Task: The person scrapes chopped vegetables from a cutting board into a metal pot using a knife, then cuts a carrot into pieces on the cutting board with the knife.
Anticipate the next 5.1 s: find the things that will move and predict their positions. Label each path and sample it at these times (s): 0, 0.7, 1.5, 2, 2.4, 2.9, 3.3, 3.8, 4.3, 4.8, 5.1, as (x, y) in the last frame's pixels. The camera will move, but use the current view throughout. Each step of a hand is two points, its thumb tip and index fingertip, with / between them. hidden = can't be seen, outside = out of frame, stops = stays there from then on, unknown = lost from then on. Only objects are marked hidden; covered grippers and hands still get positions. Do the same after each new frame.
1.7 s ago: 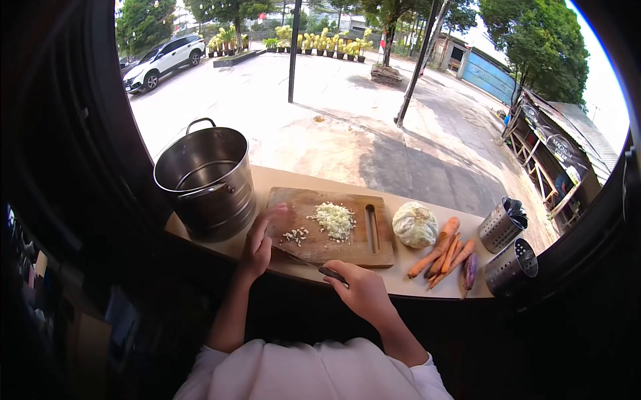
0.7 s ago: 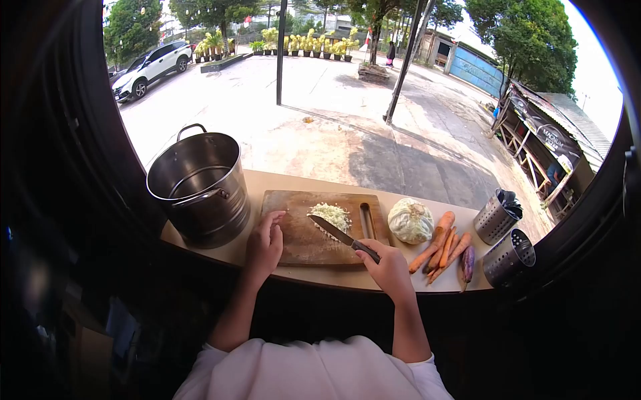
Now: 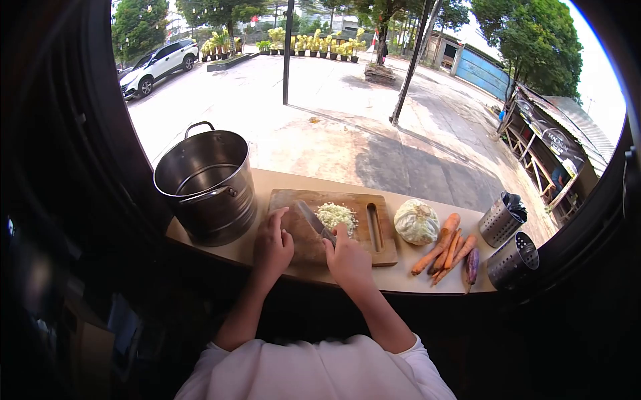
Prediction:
kitchen knife with dark handle: (320, 228) (363, 218) (379, 218) (377, 220) (377, 221) (372, 227) (373, 228) (379, 230) (387, 230) (447, 206) (435, 134)
wooden cutting board: (330, 227) (330, 227) (330, 227) (325, 232) (325, 234) (321, 241) (321, 245) (320, 251) (321, 260) (336, 245) (293, 189)
pile of chopped white vegetables: (338, 217) (334, 224) (334, 224) (334, 224) (334, 224) (334, 224) (329, 233) (330, 237) (331, 244) (365, 217) (329, 153)
left hand: (283, 233)/(285, 209) (312, 235)/(314, 220) (287, 238)/(276, 223) (266, 237)/(268, 227) (269, 255)/(258, 238) (264, 265)/(243, 262) (263, 271)/(251, 272) (268, 279)/(275, 278) (278, 280)/(288, 279) (289, 295)/(292, 263) (207, 213)/(232, 203)
right hand: (324, 241)/(335, 235) (373, 237)/(378, 229) (381, 237)/(386, 240) (380, 240)/(384, 238) (381, 239)/(385, 238) (378, 247)/(384, 247) (379, 248)/(384, 246) (383, 251)/(386, 250) (390, 253)/(392, 256) (447, 236)/(444, 235) (442, 166)/(434, 167)

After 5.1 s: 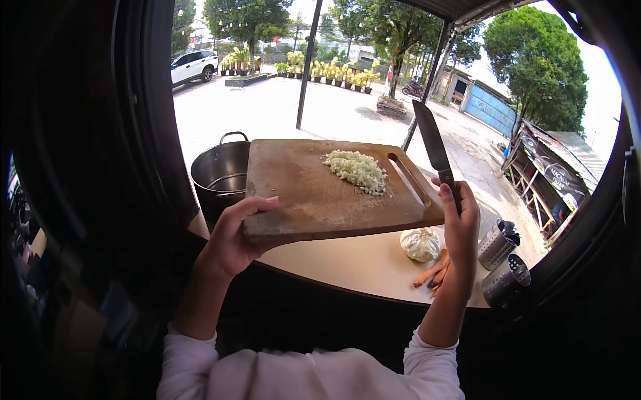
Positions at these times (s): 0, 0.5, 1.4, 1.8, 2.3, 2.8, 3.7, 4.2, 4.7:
kitchen knife with dark handle: (440, 160) (321, 112) (318, 129) (330, 121) (278, 145) (274, 169) (321, 164) (309, 163) (326, 161)
wooden cutting board: (335, 190) (230, 165) (235, 171) (241, 171) (245, 179) stops
pile of chopped white vegetables: (357, 170) (235, 143) (236, 146) (245, 149) (250, 157) (253, 153) (252, 161) (249, 157) (253, 161)
large metal pot: (218, 180) (218, 180) (253, 205) (269, 200) stops
left hand: (259, 202)/(278, 198) (162, 180)/(176, 174) (171, 186)/(185, 180) (176, 179)/(191, 175) (185, 188)/(200, 185) (188, 197)/(202, 192) stops
right hand: (444, 185)/(438, 186) (327, 128)/(323, 137) (316, 145)/(311, 150) (334, 132)/(333, 141) (307, 164)/(304, 144) (301, 181)/(293, 166) (347, 171)/(339, 161) (341, 170)/(328, 154) (350, 169)/(343, 157)

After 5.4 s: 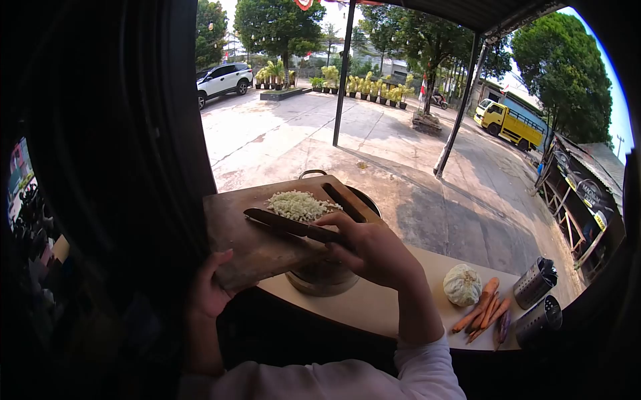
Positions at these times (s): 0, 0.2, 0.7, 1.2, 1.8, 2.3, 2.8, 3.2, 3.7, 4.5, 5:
kitchen knife with dark handle: (298, 229) (323, 216) (351, 212) (368, 203) (273, 228) (333, 214) (373, 206) (286, 215) (339, 220) (290, 209) (323, 217)
right hand: (331, 248)/(324, 223) (356, 236)/(350, 216) (385, 224)/(377, 212) (402, 216)/(393, 204) (317, 245)/(307, 232) (371, 225)/(364, 215) (410, 214)/(401, 204) (327, 229)/(318, 216) (372, 238)/(366, 227) (325, 230)/(319, 216) (356, 242)/(349, 227)

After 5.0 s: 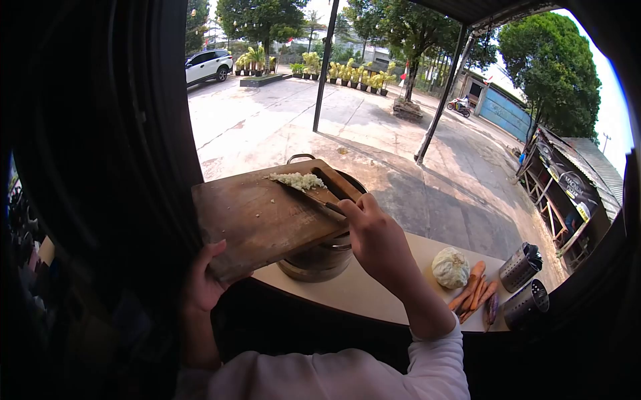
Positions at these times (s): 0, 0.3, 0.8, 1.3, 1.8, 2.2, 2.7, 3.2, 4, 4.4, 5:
kitchen knife with dark handle: (319, 201) (352, 202) (300, 176) (290, 188) (317, 194) (300, 197) (293, 204) (332, 192) (356, 187) (342, 195) (335, 186)
pile of chopped white vegetables: (299, 181) (298, 179) (285, 180) (309, 183) (317, 180) (318, 182) (318, 182) (320, 184) (325, 187) hidden hidden
right hand: (352, 225)/(345, 210) (385, 220)/(378, 209) (331, 208)/(325, 185) (306, 224)/(303, 204) (325, 218)/(332, 207) (320, 231)/(322, 211) (311, 233)/(310, 215) (347, 211)/(348, 197) (370, 209)/(370, 196) (360, 215)/(359, 199) (348, 201)/(350, 189)

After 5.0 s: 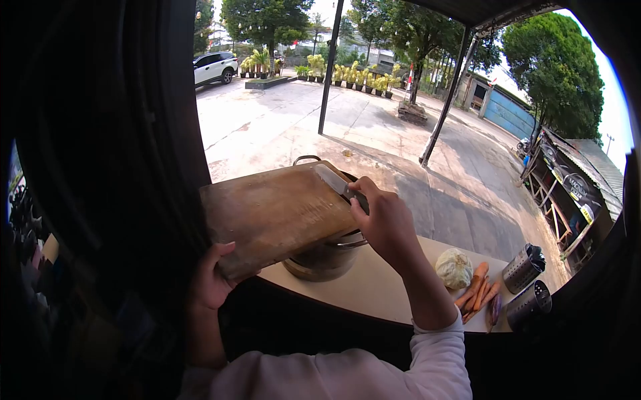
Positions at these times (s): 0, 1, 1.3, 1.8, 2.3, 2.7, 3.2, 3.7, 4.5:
kitchen knife with dark handle: (340, 186) (345, 190) (354, 198) (382, 176) (407, 215) (426, 247) (446, 286) (468, 284) (438, 275)
wooden cutting board: (282, 214) (283, 214) (279, 215) (280, 215) (301, 205) (328, 217) (380, 251) (377, 274) (382, 277)
large metal pot: (322, 251) (322, 251) (322, 251) (322, 251) (297, 255) (277, 233) (258, 211) stops
left hand: (227, 243)/(240, 233) (225, 242)/(240, 232) (222, 245)/(237, 233) (206, 245)/(221, 233) (209, 237)/(231, 224) (238, 253)/(262, 236) (319, 283)/(334, 266) (321, 290)/(335, 284) (343, 280)/(332, 279)
right hand: (353, 200)/(355, 188) (363, 209)/(365, 197) (374, 220)/(376, 203) (381, 201)/(380, 206) (344, 211)/(341, 207) (327, 224)/(330, 207) (438, 285)/(436, 284) (460, 310)/(458, 305) (435, 294)/(436, 297)

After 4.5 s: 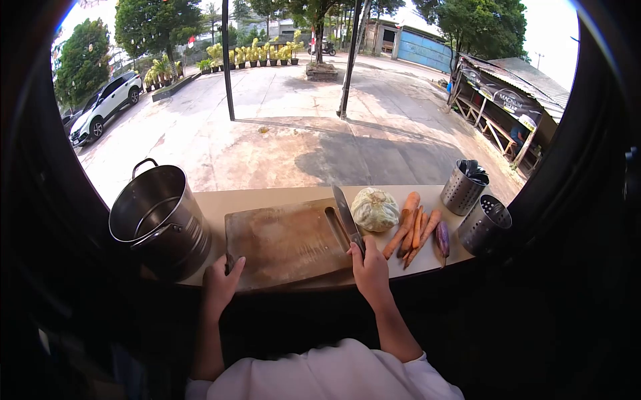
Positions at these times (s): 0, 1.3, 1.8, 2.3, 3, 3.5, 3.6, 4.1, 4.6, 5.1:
kitchen knife with dark handle: (350, 223) (436, 228) (440, 219) (443, 220) (441, 220) (430, 220) (398, 222) (322, 234) stops
slim orange carrot: (418, 227) (418, 227) (418, 227) (418, 233) (358, 193) (290, 243) (289, 240) (296, 238) stops
left hand: (244, 261)/(237, 263) (385, 243)/(390, 238) (400, 244)/(419, 237) (413, 239)/(425, 234) (365, 193)/(364, 183) (310, 240)/(303, 230) (310, 237)/(302, 230) (310, 238)/(298, 235) stops
right hand: (353, 245)/(358, 248) (425, 250)/(429, 249) (429, 236)/(437, 235) (431, 237)/(438, 235) (429, 239)/(435, 237) (417, 241)/(420, 234) (394, 246)/(399, 234) (338, 264)/(330, 237) (338, 261)/(330, 235) (335, 255)/(326, 230)

